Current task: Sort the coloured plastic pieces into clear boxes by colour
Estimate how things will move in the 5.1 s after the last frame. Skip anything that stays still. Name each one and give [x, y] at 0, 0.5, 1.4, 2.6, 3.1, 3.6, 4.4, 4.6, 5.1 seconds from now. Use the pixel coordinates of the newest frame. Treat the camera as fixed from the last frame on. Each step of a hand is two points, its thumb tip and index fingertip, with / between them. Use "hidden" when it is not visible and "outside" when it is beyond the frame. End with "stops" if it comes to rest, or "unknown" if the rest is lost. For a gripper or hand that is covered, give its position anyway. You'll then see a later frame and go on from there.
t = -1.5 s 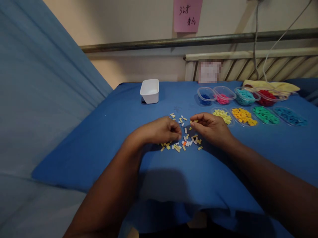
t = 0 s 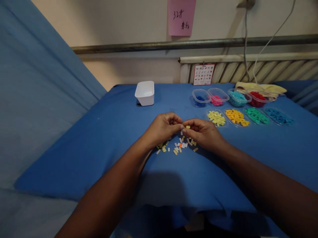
left hand: [184, 127]/[182, 125] [181, 121]/[183, 117] [157, 128]/[158, 129] [158, 123]/[156, 126] [153, 134]/[151, 135] [150, 137]/[153, 136] [165, 129]/[166, 129] [178, 126]/[178, 125] [185, 127]/[187, 129]
right hand: [181, 131]/[181, 128] [219, 110]/[217, 107] [216, 114]/[215, 111] [181, 132]/[183, 132] [190, 128]/[189, 121] [190, 120]/[191, 120] [180, 134]/[182, 133] [182, 134]/[182, 130] [180, 131]/[180, 127]

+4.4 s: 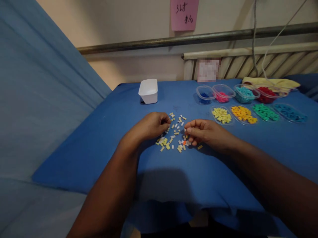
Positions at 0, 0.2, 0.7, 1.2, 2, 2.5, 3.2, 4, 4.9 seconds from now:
left hand: [169, 126]/[170, 127] [182, 123]/[182, 122] [190, 124]/[191, 127] [166, 144]/[176, 146] [171, 140]/[172, 141] [190, 130]/[189, 128] [186, 127]/[191, 125] [178, 122]/[181, 121] [161, 144]/[160, 140]
right hand: [184, 131]/[186, 130] [187, 131]/[186, 127] [184, 128]/[184, 124] [194, 123]/[195, 117] [189, 130]/[188, 125] [188, 131]/[185, 126] [189, 126]/[188, 120] [223, 108]/[217, 105] [217, 114]/[211, 110]

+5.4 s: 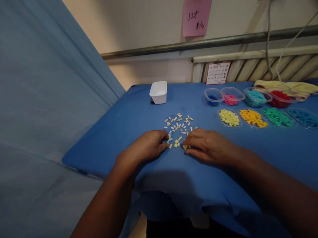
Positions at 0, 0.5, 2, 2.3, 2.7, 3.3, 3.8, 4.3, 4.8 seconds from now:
pile of mixed white and yellow plastic pieces: [179, 131] [183, 127] [185, 127] [185, 127] [185, 127] [185, 127] [185, 127] [180, 123] [177, 126]
left hand: [168, 145]/[169, 143] [178, 128]/[178, 130] [179, 126]/[180, 124] [189, 124]/[188, 121] [194, 123]/[194, 123] [176, 112]/[179, 110] [171, 109]/[174, 107] [171, 101]/[179, 103] [173, 103]/[179, 106]
right hand: [187, 152]/[183, 148] [188, 130]/[186, 131] [181, 149]/[179, 154] [188, 130]/[188, 122] [190, 122]/[193, 121] [232, 114]/[230, 112] [220, 114]/[217, 113] [194, 121]/[189, 114] [180, 109]/[177, 109]

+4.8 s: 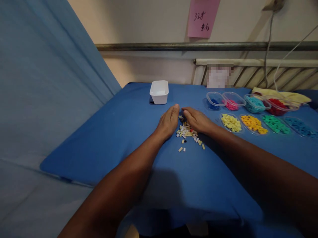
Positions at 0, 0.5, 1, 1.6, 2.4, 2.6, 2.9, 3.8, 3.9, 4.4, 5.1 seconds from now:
pile of mixed white and yellow plastic pieces: [187, 131] [194, 135] [203, 136] [211, 136] [214, 147] [207, 145] [206, 145] [204, 149] [201, 143] [202, 142] [203, 140]
left hand: [177, 105]/[182, 109] [191, 118]/[191, 129] [188, 123]/[191, 124] [193, 117]/[195, 117] [202, 152]/[203, 138] [196, 149]/[196, 144] [194, 143]/[197, 139] [202, 150]/[198, 131] [199, 147]/[198, 129] [204, 147]/[202, 130] [201, 135]/[195, 107]
right hand: [183, 111]/[179, 111] [194, 127]/[185, 124] [190, 125]/[183, 117] [208, 122]/[199, 116] [203, 144]/[194, 137] [202, 144]/[199, 146] [204, 143]/[200, 143] [198, 141]/[191, 130] [193, 143]/[190, 126] [197, 140]/[192, 128] [207, 134]/[220, 107]

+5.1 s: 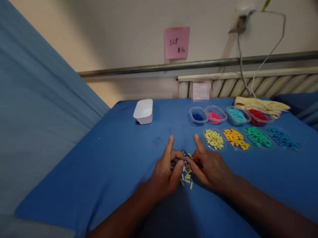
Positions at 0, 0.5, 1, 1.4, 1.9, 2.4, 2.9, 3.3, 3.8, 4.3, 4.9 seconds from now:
pile of mixed white and yellow plastic pieces: [186, 169] [186, 169] [186, 169] [186, 169] [186, 169] [186, 169] [198, 169] [188, 165] [175, 160] stops
clear box for pale yellow pieces: [214, 139] [214, 139] [214, 139] [214, 139] [214, 139] [214, 139] [214, 139] [214, 138] [202, 141] [203, 143] [191, 140]
batch of pale yellow plastic pieces: [214, 139] [214, 139] [214, 139] [214, 139] [214, 139] [214, 139] [214, 139] [214, 138] [202, 141] [202, 143] [192, 141]
left hand: [183, 164]/[173, 137] [182, 160]/[169, 133] [184, 164]/[178, 138] [181, 168]/[194, 154] [175, 156]/[181, 155] [178, 157]/[181, 153] [204, 170]/[200, 158] [189, 145]/[188, 146] [192, 145]/[195, 135] [193, 148]/[193, 144] [175, 129]/[179, 131]
right hand: [190, 161]/[196, 137] [196, 156]/[201, 131] [197, 158]/[194, 138] [197, 156]/[192, 145] [191, 165]/[189, 166] [192, 157]/[187, 155] [224, 142]/[223, 140] [224, 143]/[223, 141] [212, 143]/[211, 142] [212, 141]/[216, 149] [198, 141]/[198, 134]

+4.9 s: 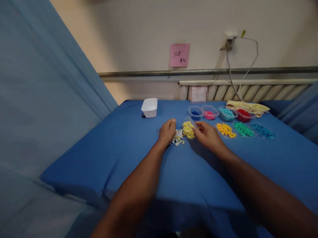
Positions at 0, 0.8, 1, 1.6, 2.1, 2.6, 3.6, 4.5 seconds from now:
clear box for pale yellow pieces: [187, 128] [180, 126] [185, 123] [166, 118] [167, 119] [165, 119] [171, 119] hidden
clear box for orange pieces: [226, 131] [226, 131] [226, 131] [224, 129] [211, 128] [184, 126] [176, 119] hidden
batch of pale yellow plastic pieces: [188, 130] [180, 138] stops
batch of orange plastic pieces: [226, 131] [226, 131] [226, 131] [224, 129] [211, 127] [181, 128] [178, 134] [178, 134]
left hand: [174, 120]/[178, 123] [171, 115]/[178, 117] [178, 117]/[179, 118] [159, 116]/[160, 116] [160, 116]/[161, 118] [160, 115]/[160, 118] [164, 112]/[166, 114] unknown
right hand: [193, 129]/[193, 125] [188, 132]/[183, 126] [194, 128]/[191, 122] [220, 131]/[233, 132] [211, 134]/[220, 123] [189, 130]/[183, 120] [181, 128]/[182, 114] [239, 130]/[251, 131]

